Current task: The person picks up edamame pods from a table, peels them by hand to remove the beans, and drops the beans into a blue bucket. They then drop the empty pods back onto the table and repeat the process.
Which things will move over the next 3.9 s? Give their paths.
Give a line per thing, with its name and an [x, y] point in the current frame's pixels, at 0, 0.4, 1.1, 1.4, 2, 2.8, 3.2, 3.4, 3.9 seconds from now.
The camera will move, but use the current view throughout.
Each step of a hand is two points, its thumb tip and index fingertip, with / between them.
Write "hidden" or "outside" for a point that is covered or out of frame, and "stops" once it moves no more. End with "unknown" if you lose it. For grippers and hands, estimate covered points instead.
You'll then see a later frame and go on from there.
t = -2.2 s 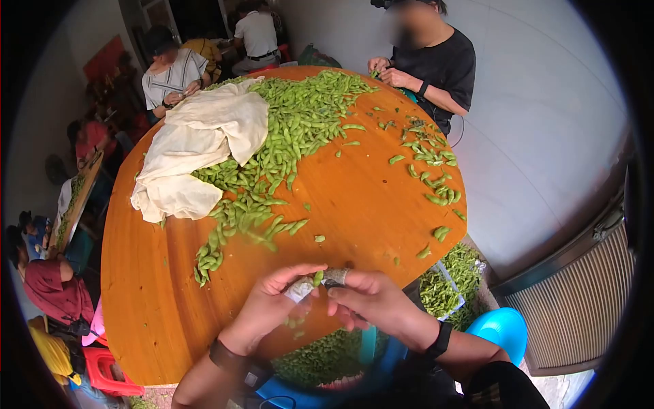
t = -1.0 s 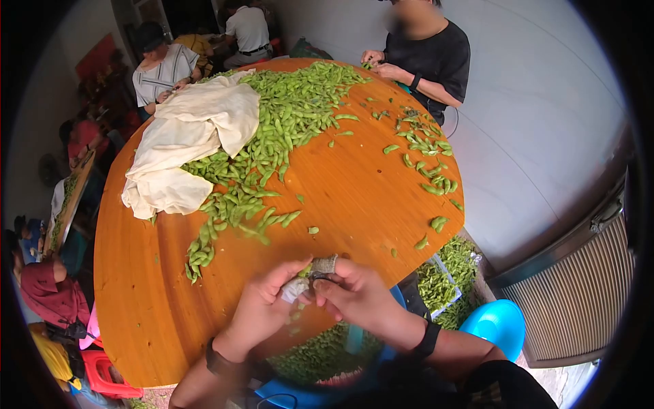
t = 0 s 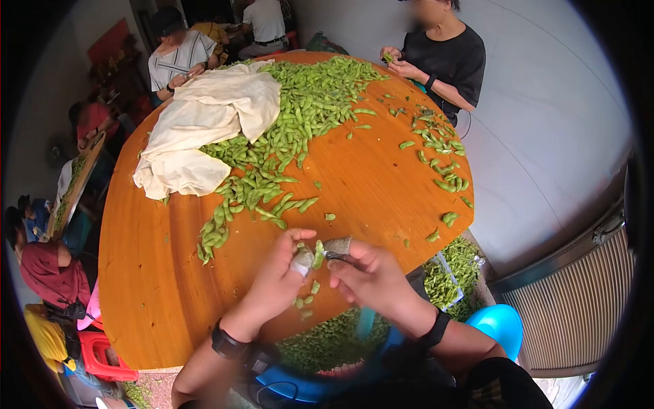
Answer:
small knife with teal handle: [360, 290] [348, 268] [364, 300] [360, 297] [356, 298] [429, 251] [407, 261] [387, 276] [373, 282]
green edamame pod: [318, 255] [320, 269] [326, 265] [322, 264] [322, 275] [388, 214] stops
green edamame pod: hidden hidden hidden hidden [307, 204] [307, 204] [331, 212] [338, 231] [331, 238]
left hand: [304, 262]/[314, 241] [317, 284]/[319, 234] [314, 273]/[319, 257] [309, 271]/[318, 255] [311, 273]/[316, 265] [307, 234]/[308, 227] [313, 223]/[325, 208] [322, 251]/[341, 223] [325, 253]/[331, 230]
right hand: [332, 267]/[321, 258] [328, 266]/[340, 263] [332, 256]/[336, 261] [330, 252]/[334, 259] [325, 266]/[333, 272] [407, 213]/[400, 211] [379, 231]/[364, 228] [354, 246]/[344, 253] [343, 251]/[330, 245]

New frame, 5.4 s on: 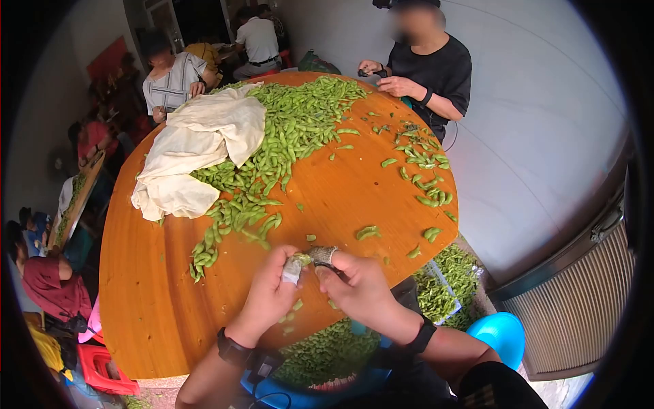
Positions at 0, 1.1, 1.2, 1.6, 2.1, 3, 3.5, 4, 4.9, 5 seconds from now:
small knife with teal handle: [349, 299] [357, 299] [355, 300] [348, 304] [349, 298] [359, 305] [341, 283] [341, 274] [331, 292] [331, 291]
green edamame pod: [305, 259] [305, 251] [307, 254] [304, 260] [305, 257] [302, 264] [299, 257] [285, 251] [290, 258] [289, 257]
left hand: [295, 271]/[301, 261] [300, 269]/[306, 245] [304, 273]/[307, 249] [303, 275]/[304, 260] [291, 272]/[300, 243] [292, 275]/[306, 248] [297, 268]/[296, 242] [285, 262]/[288, 241] stops
right hand: [320, 275]/[311, 267] [324, 268]/[316, 272] [321, 269]/[314, 276] [318, 270]/[309, 270] [315, 267]/[306, 266] [317, 266]/[308, 269] [321, 271]/[319, 271] [321, 266]/[311, 255] [301, 269]/[293, 270] [301, 268]/[293, 267]

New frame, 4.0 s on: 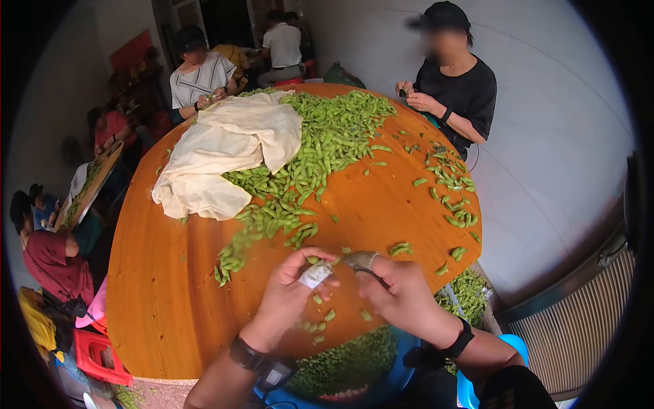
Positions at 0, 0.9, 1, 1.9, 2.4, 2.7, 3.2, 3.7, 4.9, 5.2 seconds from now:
small knife with teal handle: [384, 286] [371, 304] [371, 303] [381, 313] [402, 305] [455, 280] [426, 306] [400, 315] [392, 332] [385, 331]
green edamame pod: [325, 262] [327, 268] [326, 268] [331, 271] [360, 250] [420, 241] stops
green edamame pod: hidden hidden hidden hidden hidden hidden [312, 257] [338, 271] [354, 287] [352, 286]
left hand: [326, 273]/[330, 252] [321, 283]/[332, 247] [321, 283]/[332, 248] [330, 281]/[335, 265] [318, 281]/[332, 260] [310, 278]/[310, 266] [305, 262]/[312, 256] [326, 283]/[343, 266] [339, 295]/[352, 279] [336, 294]/[347, 278]
right hand: [365, 278]/[356, 267] [343, 280]/[335, 281] [343, 279]/[335, 278] [345, 284]/[333, 280] [382, 260]/[370, 249] [440, 246]/[437, 244] [404, 273]/[394, 262] [371, 285]/[364, 290] [367, 296]/[356, 296] [362, 293]/[354, 296]

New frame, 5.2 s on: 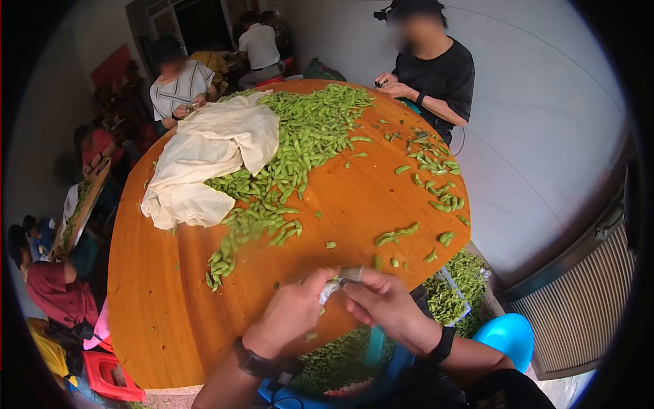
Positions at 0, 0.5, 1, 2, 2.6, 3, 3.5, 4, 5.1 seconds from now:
small knife with teal handle: [374, 323] [377, 322] [376, 323] [388, 316] [368, 304] [417, 252] [387, 296] [383, 306] [365, 291]
green edamame pod: [336, 280] [330, 273] [330, 276] [333, 280] [333, 293] [381, 258] [385, 244] stops
green edamame pod: hidden hidden hidden hidden hidden [297, 224] [336, 254] [337, 267] [337, 278]
left hand: [323, 290]/[331, 273] [327, 285]/[335, 263] [328, 287]/[329, 268] [325, 289]/[333, 272] [325, 300]/[330, 284] [293, 234]/[291, 229] [328, 268]/[335, 251] [330, 274]/[337, 257] [329, 293]/[328, 276]
right hand: [348, 287]/[339, 290] [345, 278]/[335, 278] [344, 285]/[337, 288] [353, 285]/[342, 284] [353, 298]/[344, 291] [406, 247]/[409, 244] [356, 262]/[346, 268] [352, 268]/[343, 274] [350, 289]/[349, 286]

